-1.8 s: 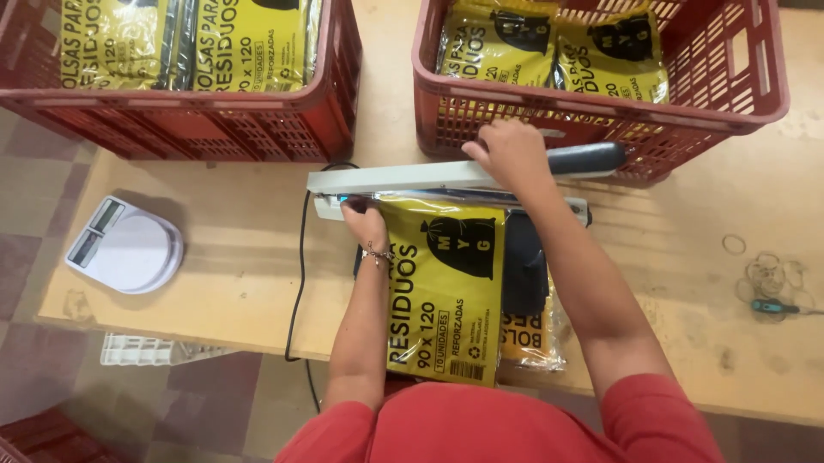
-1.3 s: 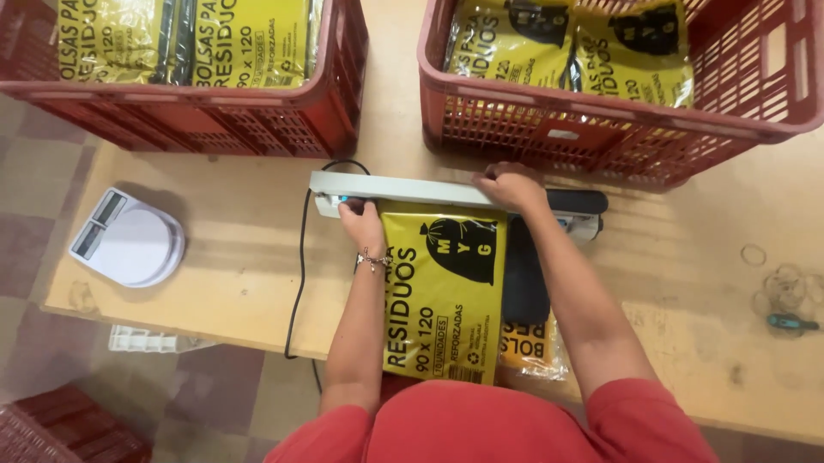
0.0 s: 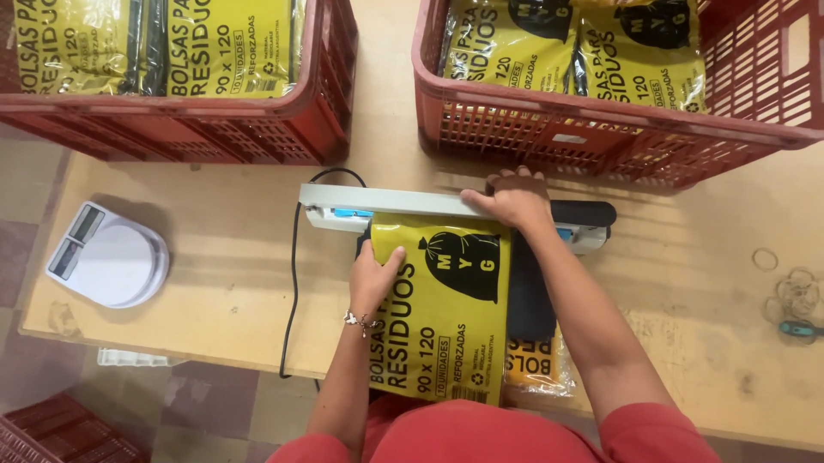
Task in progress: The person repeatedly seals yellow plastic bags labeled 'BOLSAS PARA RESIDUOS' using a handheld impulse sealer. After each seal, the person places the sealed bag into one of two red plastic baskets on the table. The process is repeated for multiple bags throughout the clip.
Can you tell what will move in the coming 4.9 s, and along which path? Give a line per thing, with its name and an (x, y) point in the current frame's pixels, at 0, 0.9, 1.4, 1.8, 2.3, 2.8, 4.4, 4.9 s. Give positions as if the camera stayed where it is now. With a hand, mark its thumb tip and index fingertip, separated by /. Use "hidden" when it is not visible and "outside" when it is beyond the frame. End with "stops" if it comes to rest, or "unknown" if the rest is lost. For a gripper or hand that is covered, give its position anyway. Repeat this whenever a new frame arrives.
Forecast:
white impulse sealer with hinged arm: (451, 207) (458, 199) (469, 203) stops
yellow pack of trash bags: (438, 309) (438, 294) (449, 313) (455, 319) (448, 334) outside (653, 51) (653, 51)
yellow pack of trash bags: (232, 45) (232, 45) (232, 45) (232, 45) (232, 45) (232, 45) (255, 16) (280, 28)
left hand: (404, 248)/(387, 254) (407, 256)/(386, 252) (411, 307)/(400, 293) (389, 265)/(391, 262) (369, 313)/(368, 322) (245, 416)/(221, 390) (228, 46)/(221, 56) (217, 31)/(239, 41)
right hand: (462, 195)/(491, 200) (471, 176)/(482, 171) (507, 301)/(526, 268) (548, 262)/(540, 269) (498, 358)/(491, 339) outside unknown

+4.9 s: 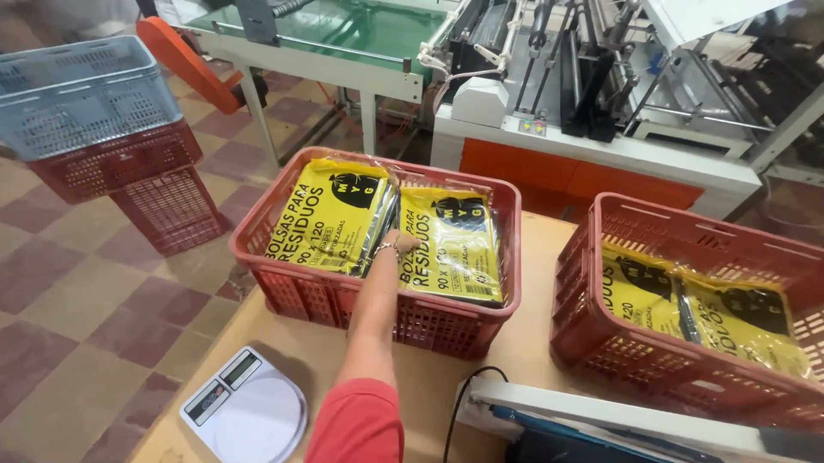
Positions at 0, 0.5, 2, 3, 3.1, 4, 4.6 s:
white impulse sealer with hinged arm: (650, 427) (650, 427) (650, 427) (650, 427) (650, 427) (650, 427) (595, 417)
yellow pack of trash bags: (445, 244) (483, 179) outside outside outside outside outside
left hand: (398, 237)/(408, 245) (459, 209)/(461, 199) outside (526, 436)/(520, 433) (518, 425)/(515, 419) (519, 412)/(521, 406) (510, 409)/(499, 413)

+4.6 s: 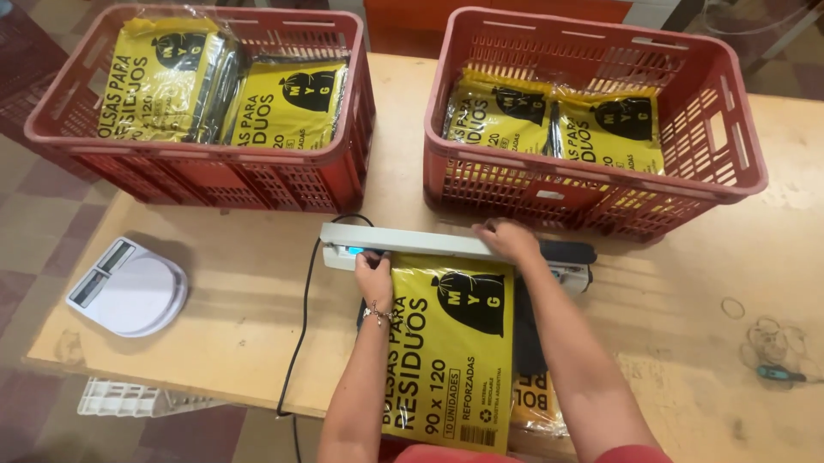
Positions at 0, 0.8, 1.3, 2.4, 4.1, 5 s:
yellow pack of trash bags: (448, 350) (445, 354) (445, 356) (445, 342) (691, 31) (508, 118)
yellow pack of trash bags: (157, 82) (157, 82) (157, 82) (157, 82) (157, 82) (139, 78)
left hand: (388, 255)/(378, 260) (416, 278)/(398, 283) (415, 283)/(398, 283) (421, 288)/(409, 278) (268, 371)/(270, 372) (223, 114)/(224, 116)
right hand: (473, 230)/(485, 236) (464, 237)/(479, 243) (464, 235)/(479, 242) (479, 246)/(479, 223) outside unknown

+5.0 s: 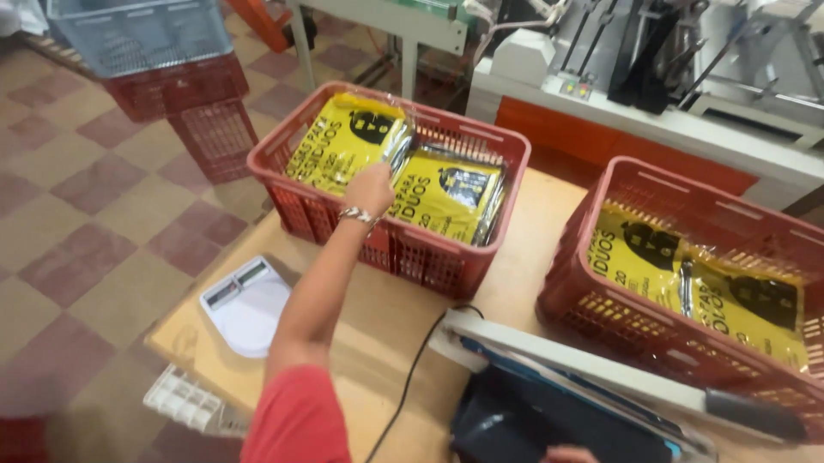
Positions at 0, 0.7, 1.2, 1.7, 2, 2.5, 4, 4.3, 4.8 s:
yellow pack of trash bags: (345, 144) (345, 140) (459, 186) outside outside outside outside outside outside
left hand: (388, 185)/(389, 186) (370, 154)/(372, 153) (420, 296)/(434, 286) (515, 431)/(492, 381) outside/(527, 455) (540, 461)/(542, 454) (487, 360)/(486, 355) (491, 354)/(498, 356) (487, 352)/(481, 348)

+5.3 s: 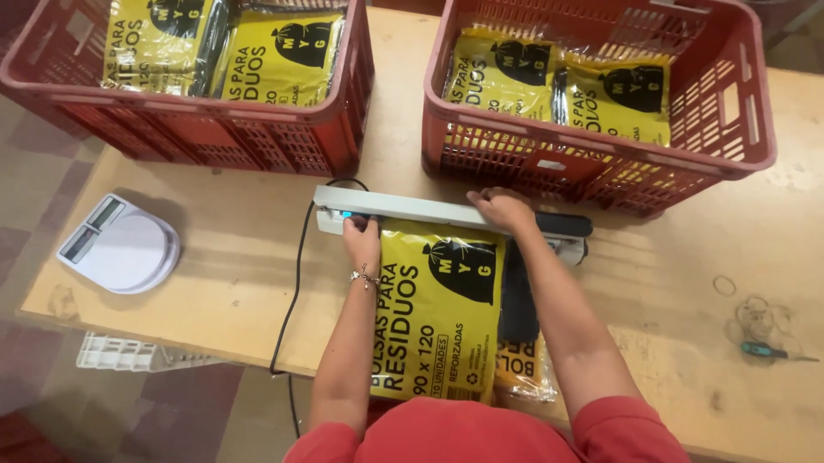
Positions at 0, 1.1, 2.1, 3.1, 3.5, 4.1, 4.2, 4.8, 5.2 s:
white impulse sealer with hinged arm: (451, 216) (451, 216) (454, 211) (471, 204) stops
yellow pack of trash bags: (438, 311) (436, 312) (435, 307) (444, 329) (444, 332) (445, 327) (447, 332) (499, 232) outside
left hand: (375, 217)/(367, 219) (410, 242)/(392, 248) (412, 244)/(394, 243) (405, 267)/(410, 262) (405, 259)/(412, 258) (390, 254)/(394, 261) (392, 263)/(396, 271) (312, 317)/(275, 274) (264, 325)/(252, 303)
right hand: (469, 197)/(480, 206) (463, 201)/(483, 210) (466, 188)/(480, 194) (458, 260)/(472, 269) (505, 282)/(507, 280) (520, 272)/(524, 274) (526, 277)/(531, 274) (601, 287)/(609, 298) outside/(819, 13)

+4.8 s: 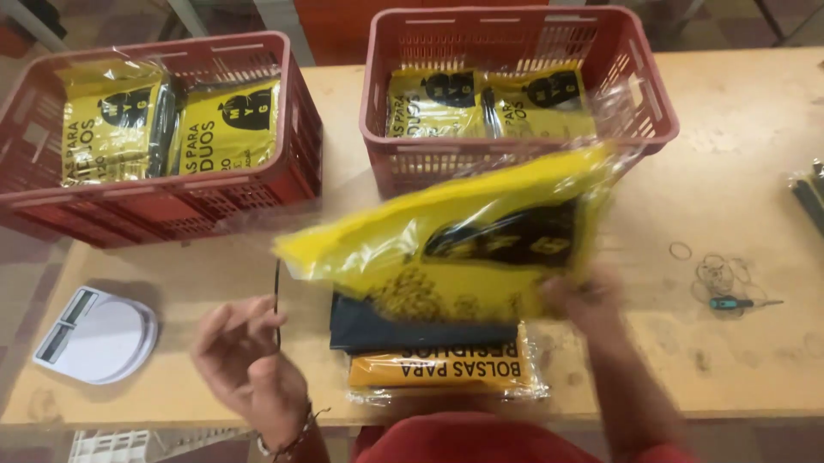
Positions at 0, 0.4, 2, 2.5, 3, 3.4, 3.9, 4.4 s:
yellow pack of trash bags: (457, 244) outside (539, 103) stops
yellow pack of trash bags: (109, 129) (109, 129) (119, 136) (114, 133) (59, 57) (340, 196) (419, 309) (430, 335)
left hand: (265, 350)/(224, 317) (233, 374)/(219, 355) (177, 138)/(175, 138) (165, 134)/(172, 140) (72, 66)/(73, 64) (331, 275)/(337, 262) (374, 288)/(369, 276) (376, 287)/(370, 280)
right hand: (552, 273)/(563, 282) outside/(650, 8) unknown

